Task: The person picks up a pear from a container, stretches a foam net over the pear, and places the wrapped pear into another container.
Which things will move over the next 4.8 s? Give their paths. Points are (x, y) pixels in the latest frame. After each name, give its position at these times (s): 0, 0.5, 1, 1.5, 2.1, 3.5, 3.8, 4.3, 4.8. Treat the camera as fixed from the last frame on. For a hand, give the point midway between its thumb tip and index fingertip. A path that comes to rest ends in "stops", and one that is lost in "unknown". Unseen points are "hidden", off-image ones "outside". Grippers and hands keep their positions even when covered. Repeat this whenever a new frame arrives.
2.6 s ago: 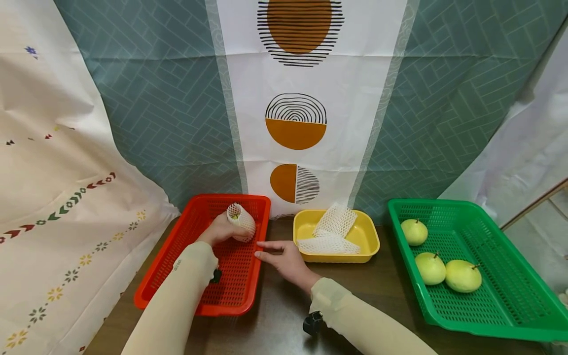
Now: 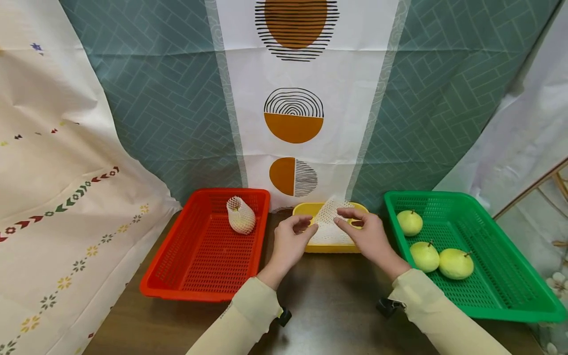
yellow-green pear: (409, 223) (409, 223) (409, 223) (409, 223) (408, 222) (409, 217) (407, 205) (382, 197) (364, 202)
left hand: (314, 221) (359, 217) (398, 239) (404, 252) (410, 254) (409, 254) (410, 254) (403, 251) (352, 230)
right hand: (335, 214) (393, 180) (413, 191) (408, 200) (404, 209) (406, 218) (404, 205) (382, 195) (363, 201)

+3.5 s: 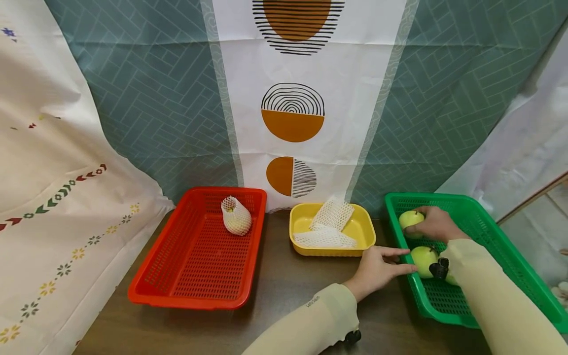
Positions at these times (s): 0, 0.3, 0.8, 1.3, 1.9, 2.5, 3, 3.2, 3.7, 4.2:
yellow-green pear: (412, 222) (411, 209) (386, 201) (367, 207) (343, 224) (331, 240) (330, 257) (330, 263) (329, 271) (328, 272)
left hand: (412, 260) (412, 260) (406, 257) (353, 234) (322, 218) (329, 239) (329, 260) (328, 266) (326, 275) (325, 278)
right hand: (408, 221) (407, 208) (385, 198) (364, 204) (340, 223) (327, 241) (328, 258) (327, 264) (324, 272) (324, 275)

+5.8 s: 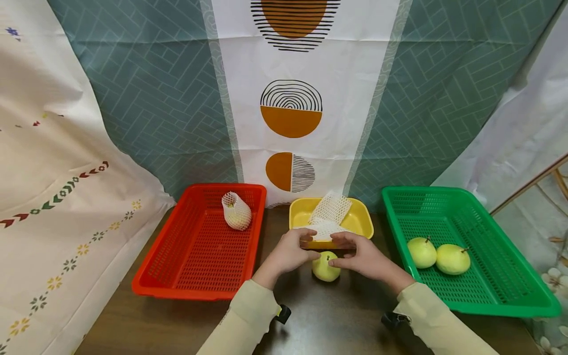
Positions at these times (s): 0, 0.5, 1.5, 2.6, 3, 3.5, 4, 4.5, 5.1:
white foam net: (324, 230) (324, 230) (320, 232) (316, 225) (318, 217) (318, 203) (315, 197) (308, 199) (308, 224)
left hand: (317, 244) (299, 209) (290, 218) (291, 224) (291, 225) (291, 225) (302, 219) (313, 211) (310, 216)
right hand: (328, 249) (330, 225) (328, 231) (326, 229) (332, 221) (330, 212) (325, 211) (316, 216) (319, 220)

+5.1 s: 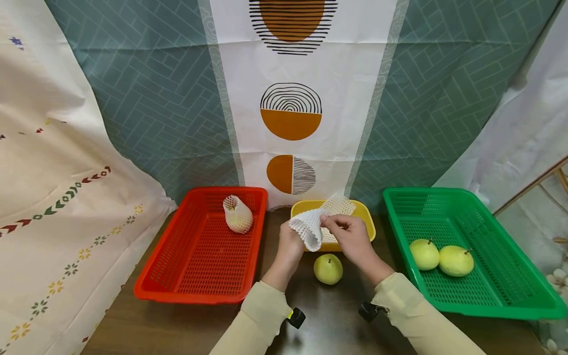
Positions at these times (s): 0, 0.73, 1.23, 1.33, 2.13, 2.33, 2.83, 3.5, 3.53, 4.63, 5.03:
white foam net: (308, 226) (317, 237) (322, 245) (324, 245) (331, 255) (332, 258) (329, 263) (327, 264) (327, 264) (328, 259) (327, 259)
left hand: (311, 218) (316, 225) (310, 221) (310, 221) (319, 245) (319, 250) (315, 255) (309, 261) (309, 261) (328, 270) (328, 270)
right hand: (320, 222) (323, 223) (327, 227) (329, 227) (340, 251) (340, 257) (340, 259) (341, 261) (341, 261) (326, 265) (324, 266)

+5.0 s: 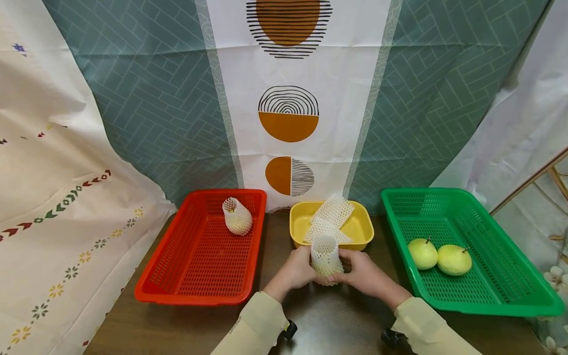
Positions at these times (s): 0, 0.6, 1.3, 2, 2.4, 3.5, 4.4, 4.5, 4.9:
yellow-green pear: (328, 268) (327, 267) (326, 268) (326, 268) (327, 267) (327, 268) (324, 232) (323, 231) (323, 225)
white foam net: (326, 259) (327, 260) (326, 262) (326, 264) (327, 263) (327, 265) (325, 222) stops
left hand: (327, 271) (327, 274) (326, 272) (324, 275) (324, 277) (325, 277) (312, 226) stops
right hand: (323, 267) (325, 270) (327, 265) (324, 269) (324, 269) (326, 269) (327, 227) stops

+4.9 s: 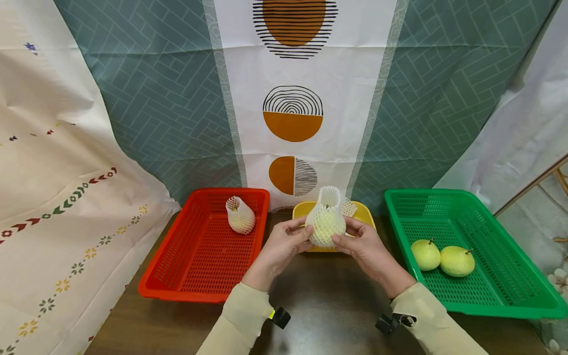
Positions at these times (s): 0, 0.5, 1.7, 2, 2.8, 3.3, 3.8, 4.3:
yellow-green pear: (326, 225) (327, 217) (325, 207) (322, 207) (323, 200) (326, 197) (319, 200) (311, 198)
white foam net: (327, 218) (327, 213) (325, 201) (321, 201) (324, 195) (326, 192) (319, 195) (310, 194)
left hand: (312, 224) (315, 226) (316, 213) (316, 214) (312, 210) (306, 195) (315, 199) (311, 201)
right hand: (331, 225) (334, 222) (327, 216) (326, 215) (327, 209) (329, 205) (321, 211) (313, 206)

